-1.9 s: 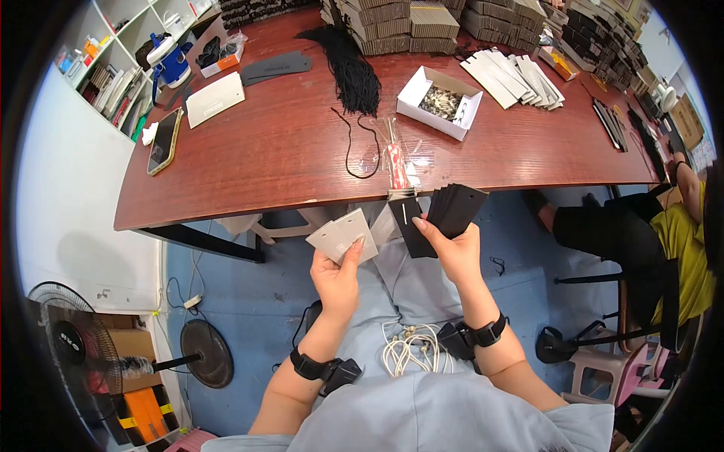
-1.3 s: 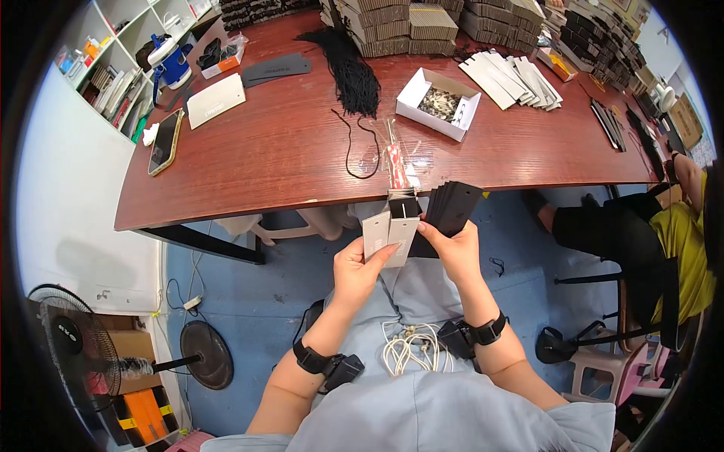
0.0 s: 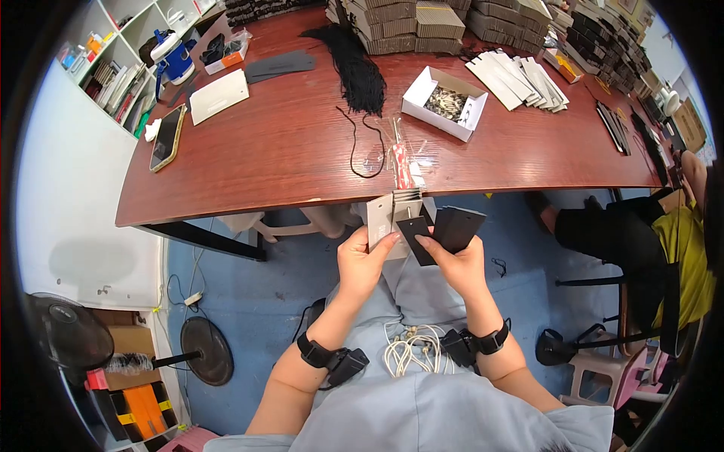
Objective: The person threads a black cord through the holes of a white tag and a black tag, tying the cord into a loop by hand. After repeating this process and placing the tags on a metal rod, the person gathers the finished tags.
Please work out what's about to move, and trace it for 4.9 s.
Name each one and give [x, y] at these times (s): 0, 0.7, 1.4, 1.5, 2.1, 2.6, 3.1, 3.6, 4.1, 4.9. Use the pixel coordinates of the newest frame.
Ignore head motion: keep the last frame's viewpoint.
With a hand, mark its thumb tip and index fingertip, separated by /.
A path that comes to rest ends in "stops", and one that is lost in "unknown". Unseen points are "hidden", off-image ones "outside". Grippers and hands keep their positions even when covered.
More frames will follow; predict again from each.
stack of black tags: [452, 229] [451, 213] [477, 224] [465, 240] [444, 232] [449, 213] [450, 213] [448, 213] [449, 210] [467, 240]
first stack of white tags: [382, 220] [402, 236] [403, 227] [403, 228] [396, 231] [387, 230] hidden hidden hidden hidden
second stack of white tags: [219, 96] [219, 96] [219, 96] [219, 96] [219, 96] [219, 96] [223, 88] [223, 92] [370, 242] [374, 230]
left hand: [393, 236]/[391, 226] [401, 255]/[404, 251] [404, 238]/[408, 237] [404, 239]/[409, 237] [399, 238]/[401, 238] [377, 246]/[372, 238] [217, 109]/[219, 94] [218, 111]/[214, 91] [381, 257]/[371, 234] [388, 239]/[376, 222]
right hand: [420, 239]/[423, 230] [420, 227]/[422, 221] [446, 230]/[450, 221] [438, 244]/[440, 232] [419, 245]/[422, 232] [419, 227]/[425, 222] [421, 227]/[427, 222] [421, 227]/[426, 223] [421, 227]/[426, 222] [438, 253]/[441, 236]

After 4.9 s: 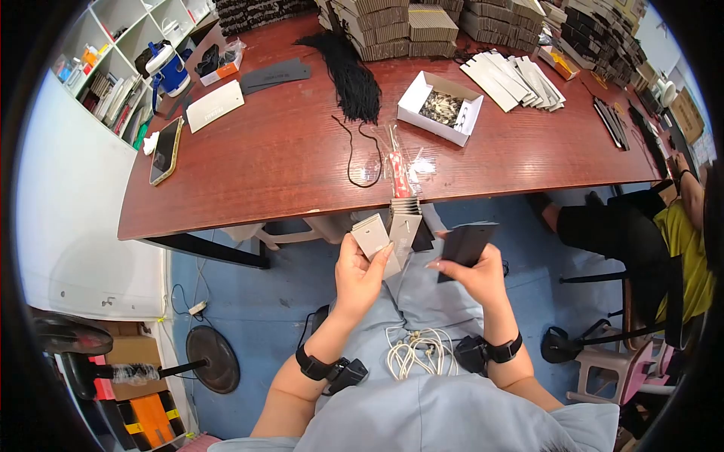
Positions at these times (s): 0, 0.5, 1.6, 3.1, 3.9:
stack of black tags: [466, 245] [452, 232] hidden [461, 227] [452, 234]
second stack of white tags: [373, 240] [371, 238] [383, 253] [394, 255] [392, 257]
left hand: [387, 247]/[375, 230] [388, 247]/[375, 230] [390, 262]/[378, 242] [400, 265]/[387, 243] [398, 267]/[388, 245]
right hand: [438, 259]/[441, 243] [420, 246]/[423, 240] unknown

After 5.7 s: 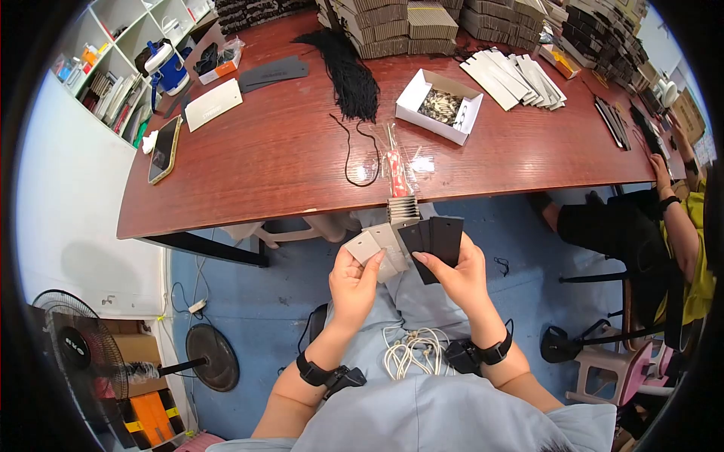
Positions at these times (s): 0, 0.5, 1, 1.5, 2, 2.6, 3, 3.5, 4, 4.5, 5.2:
stack of black tags: [439, 243] [441, 242] [440, 241] [439, 232] [440, 231] [471, 245] [441, 240] [437, 242] [438, 230] [438, 231] [397, 259]
second stack of white tags: [374, 249] [373, 248] [373, 249] [367, 245] [386, 249] [380, 240] [378, 239] [378, 239] [358, 246] [399, 249] [392, 230]
left hand: [382, 256]/[371, 235] [382, 258]/[371, 236] [379, 257]/[371, 237] [369, 253]/[362, 240] [387, 260]/[384, 243] [389, 248]/[387, 237] [389, 248]/[387, 237] [389, 249]/[387, 235] [359, 257]/[360, 254] [396, 254]/[396, 252] [380, 245]/[371, 240]
right hand: [421, 255]/[424, 238] [421, 250]/[424, 233] [421, 249]/[426, 233] [419, 241]/[422, 225] [420, 241]/[423, 223] [442, 249]/[442, 240] [421, 249]/[422, 234] [422, 251]/[422, 233] [418, 241]/[421, 230] [419, 242]/[420, 227] [388, 270]/[387, 256]

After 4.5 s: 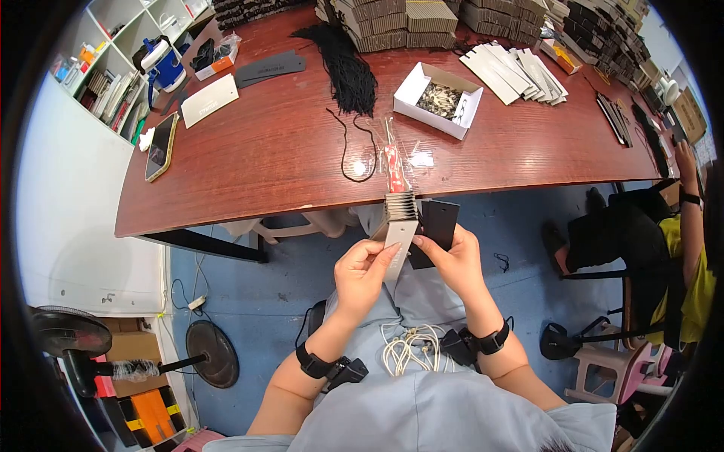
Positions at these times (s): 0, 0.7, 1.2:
stack of black tags: [437, 227] [395, 256] [395, 241]
second stack of white tags: [397, 245] [390, 226] hidden
left hand: [394, 251]/[394, 249] [378, 241]/[369, 236] [393, 253]/[378, 233]
right hand: [417, 239]/[418, 223] [386, 267]/[384, 253] [386, 256]/[387, 246]

